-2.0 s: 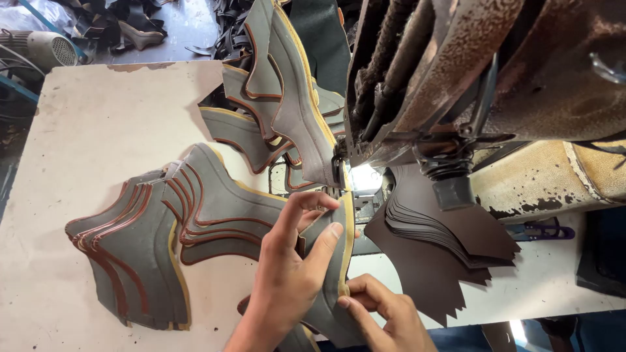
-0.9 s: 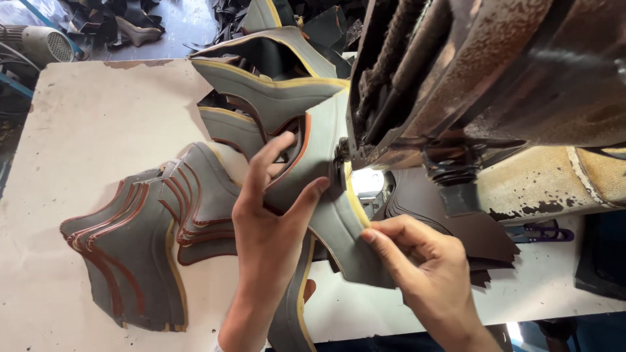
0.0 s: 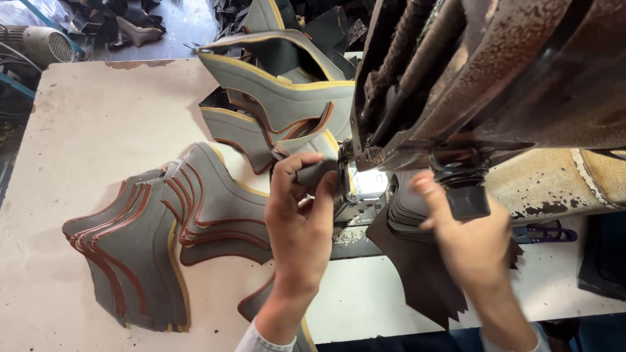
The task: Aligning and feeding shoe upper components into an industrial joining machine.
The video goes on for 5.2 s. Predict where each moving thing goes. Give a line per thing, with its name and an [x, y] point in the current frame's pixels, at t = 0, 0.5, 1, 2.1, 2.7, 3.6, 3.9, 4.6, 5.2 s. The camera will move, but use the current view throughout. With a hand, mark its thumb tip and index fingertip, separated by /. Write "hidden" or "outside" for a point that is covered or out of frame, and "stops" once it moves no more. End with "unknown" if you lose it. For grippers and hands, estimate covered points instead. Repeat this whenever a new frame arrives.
gray shoe panel with yellow edge: [315, 152] [302, 149] stops
gray shoe panel with yellow edge: [296, 330] [286, 290] [324, 277] [343, 279] [337, 258] [322, 189] [320, 169] [329, 169] [329, 169]
gray shoe panel with yellow edge: [225, 197] [225, 197] [225, 197] [225, 197] [225, 197] [225, 197] [225, 197] [248, 229] [278, 279]
dark brown lining piece: hidden hidden hidden hidden hidden hidden [468, 226] [468, 219] [424, 248]
dark brown lining piece: [440, 217] [462, 217] [367, 303] hidden hidden hidden hidden hidden hidden
left hand: [332, 177]/[319, 159] [295, 289]/[261, 267] [328, 269]/[310, 262] [331, 239]/[341, 213] [327, 201]/[329, 179] [335, 231]/[327, 200] [333, 189]/[329, 174] [256, 239]/[243, 213] [275, 284]/[275, 261]
right hand: [416, 188]/[419, 195] [489, 187]/[498, 177] [356, 292]/[345, 290] [359, 310]/[354, 304] [365, 263]/[361, 265] [356, 244]/[345, 244] [385, 225]/[373, 217] [488, 190]/[492, 183] [430, 264]/[424, 254]

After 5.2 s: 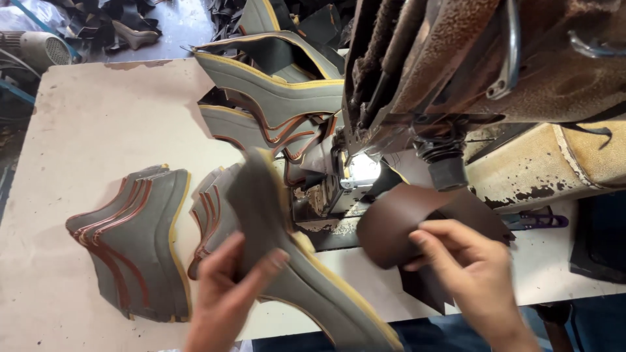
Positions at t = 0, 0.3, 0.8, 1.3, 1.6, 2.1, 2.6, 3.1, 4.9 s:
gray shoe panel with yellow edge: [279, 254] [320, 256] [338, 262] [333, 249] [330, 242] [331, 221] [329, 217] [334, 192] [300, 100]
dark brown lining piece: [416, 223] [365, 276] hidden hidden hidden hidden hidden hidden hidden
left hand: [277, 261]/[276, 241] [320, 263]/[325, 242] [338, 232]/[342, 194] [340, 200]/[340, 172] [333, 178]/[329, 157] [354, 210]/[326, 157] [344, 210]/[328, 166] [349, 188]/[329, 144] [314, 165]/[303, 152]
right hand: [422, 239]/[417, 230] [351, 273]/[343, 261] [371, 297]/[359, 277] [354, 277]/[352, 276] [354, 258]/[350, 254] [357, 253]/[354, 252] [355, 248]/[351, 247] [364, 209]/[358, 211] [371, 286]/[367, 292]

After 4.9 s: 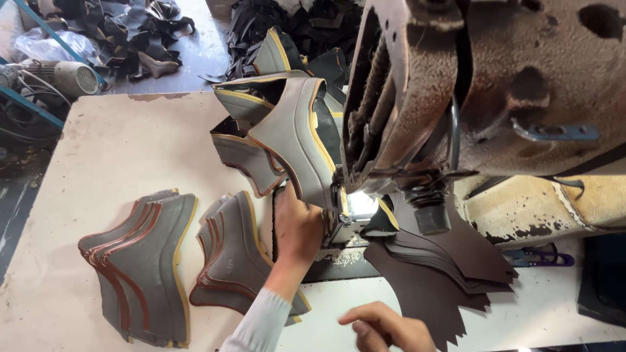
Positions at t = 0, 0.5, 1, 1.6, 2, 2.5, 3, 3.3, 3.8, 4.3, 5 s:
gray shoe panel with yellow edge: hidden [275, 37] [298, 104] stops
gray shoe panel with yellow edge: [298, 139] [310, 137] [317, 174] stops
gray shoe panel with yellow edge: [240, 254] [240, 254] [240, 254] [240, 254] [240, 254] [240, 254] [240, 254] [248, 324] [254, 293] [237, 289] outside
pile of joined gray shoe uppers: [254, 122] [271, 71] hidden hidden hidden hidden hidden hidden hidden hidden hidden
dark brown lining piece: [452, 240] [452, 240] [452, 240] [452, 240] [452, 240] [452, 240] [442, 250] [471, 301] [389, 297] [391, 303] outside
left hand: [310, 199]/[300, 187] [283, 113]/[254, 93] [301, 140]/[274, 130] [308, 148]/[282, 139] [301, 152]/[278, 144] [296, 172]/[285, 159] [294, 232]/[293, 210] [266, 303]/[220, 291] [242, 274]/[218, 274] [251, 283]/[214, 272] [309, 321]/[325, 292]

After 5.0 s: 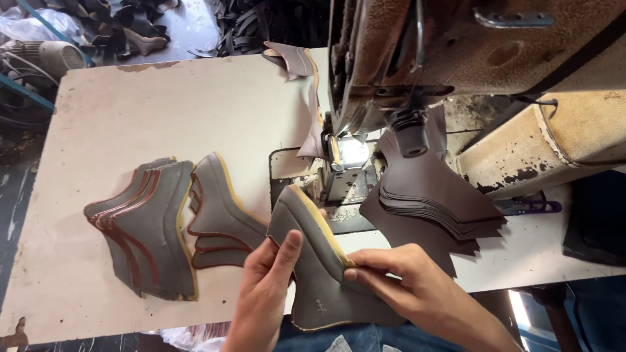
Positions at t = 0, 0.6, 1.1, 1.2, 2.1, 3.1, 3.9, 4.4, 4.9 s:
gray shoe panel with yellow edge: [318, 269] [323, 246] [316, 235] [313, 232] [305, 146] [288, 120] [288, 52] stops
gray shoe panel with yellow edge: [223, 210] [223, 210] [223, 210] [223, 210] [223, 210] [223, 210] [301, 229] [318, 254] [318, 238]
dark brown lining piece: [435, 184] [435, 184] [435, 184] [435, 184] [435, 184] [418, 179] [336, 249] hidden hidden
left hand: [301, 235]/[317, 216] [317, 202]/[320, 160] [311, 182]/[316, 156] [309, 176]/[311, 151] [313, 165]/[290, 129] [299, 151]/[289, 135] [311, 237]/[304, 216] [303, 201]/[316, 180] [323, 186]/[320, 162]
right hand: [356, 273]/[346, 265] [347, 269]/[343, 264] [339, 261]/[335, 258] [337, 256]/[333, 253] [347, 196]/[342, 191] [427, 169]/[444, 164] [336, 246]/[329, 243] [347, 263]/[341, 259] [338, 261]/[334, 257]

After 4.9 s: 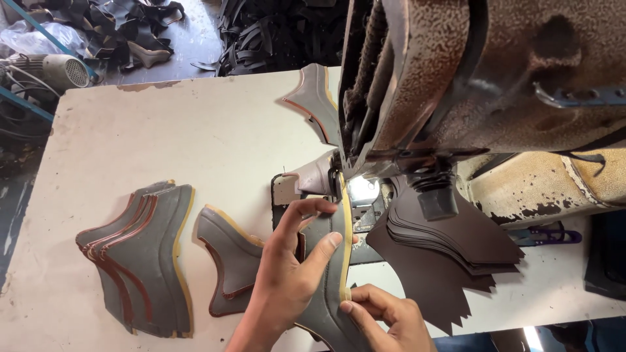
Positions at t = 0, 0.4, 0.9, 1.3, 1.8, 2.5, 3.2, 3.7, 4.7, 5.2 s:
gray shoe panel with yellow edge: [326, 279] [324, 255] [321, 189] [316, 168] [300, 135] [287, 110] stops
gray shoe panel with yellow edge: [237, 254] [237, 254] [237, 254] [237, 254] [237, 254] [245, 257] [244, 256] [315, 295] [322, 265] [324, 208]
dark brown lining piece: [455, 228] [455, 228] [455, 228] [455, 228] [455, 228] [436, 210] [402, 243] [371, 307] hidden hidden
left hand: [336, 237]/[334, 209] [331, 210]/[322, 180] [325, 201]/[307, 160] [329, 242]/[317, 199] [325, 190]/[320, 177] [223, 245]/[213, 253] [248, 266]/[202, 218] [287, 261]/[309, 245] [325, 210]/[321, 185] [320, 209]/[317, 175]
right hand: [349, 308]/[344, 303] [356, 278]/[349, 273] [369, 244]/[365, 235] [351, 251]/[342, 248] [389, 218]/[379, 215] [468, 213]/[464, 201] [423, 254]/[417, 244] [353, 294]/[344, 284] [351, 281]/[348, 280] [370, 247]/[367, 239]

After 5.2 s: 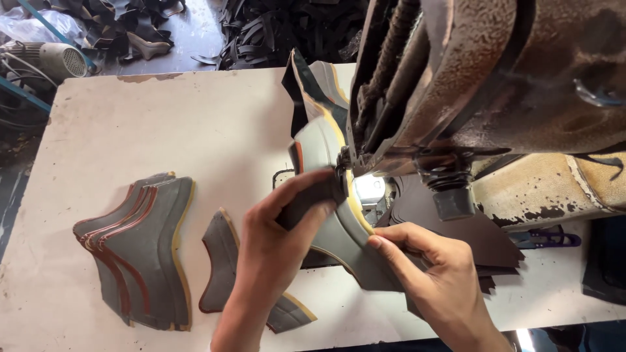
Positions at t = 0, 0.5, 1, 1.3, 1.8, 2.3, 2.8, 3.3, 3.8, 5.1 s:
gray shoe panel with yellow edge: [331, 207] [322, 176] [320, 162] [315, 165] stops
gray shoe panel with yellow edge: [225, 272] [225, 272] [225, 272] [225, 272] [256, 299] [288, 296] [333, 291] [339, 287] [330, 274] [321, 159]
dark brown lining piece: [458, 225] [458, 225] [458, 225] [448, 223] [400, 255] [374, 254] [376, 302] hidden hidden hidden
left hand: [328, 209]/[326, 174] [343, 240]/[333, 206] [334, 185]/[331, 175] [319, 202]/[303, 169] [243, 276]/[220, 257] [277, 283]/[265, 261] [305, 267]/[309, 255] [331, 249]/[342, 210] [330, 209]/[334, 194] [338, 215]/[333, 198]
right hand: [378, 248]/[375, 239] [360, 250]/[348, 245] [414, 211]/[404, 201] [456, 203]/[469, 198] [429, 247]/[424, 236] [392, 262]/[386, 257] [361, 297]/[353, 291] [360, 315]/[346, 297] [354, 291]/[351, 289] [357, 239]/[347, 237]

